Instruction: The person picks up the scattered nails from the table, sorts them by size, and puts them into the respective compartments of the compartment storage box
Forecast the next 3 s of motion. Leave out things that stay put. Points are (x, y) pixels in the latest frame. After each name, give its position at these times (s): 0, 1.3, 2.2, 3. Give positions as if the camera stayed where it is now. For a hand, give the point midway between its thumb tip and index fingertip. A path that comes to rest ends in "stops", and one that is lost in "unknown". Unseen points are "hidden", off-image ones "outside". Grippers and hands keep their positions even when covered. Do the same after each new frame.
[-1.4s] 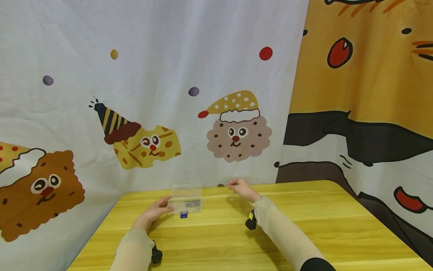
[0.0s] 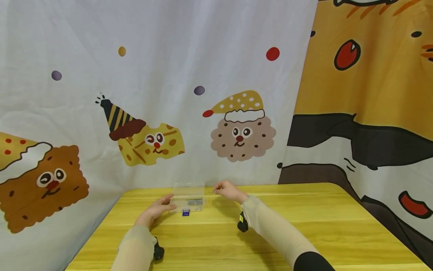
small metal nail: (214, 191) (199, 198) (198, 199) hidden
right hand: (215, 193) (201, 202) (200, 204) (217, 197)

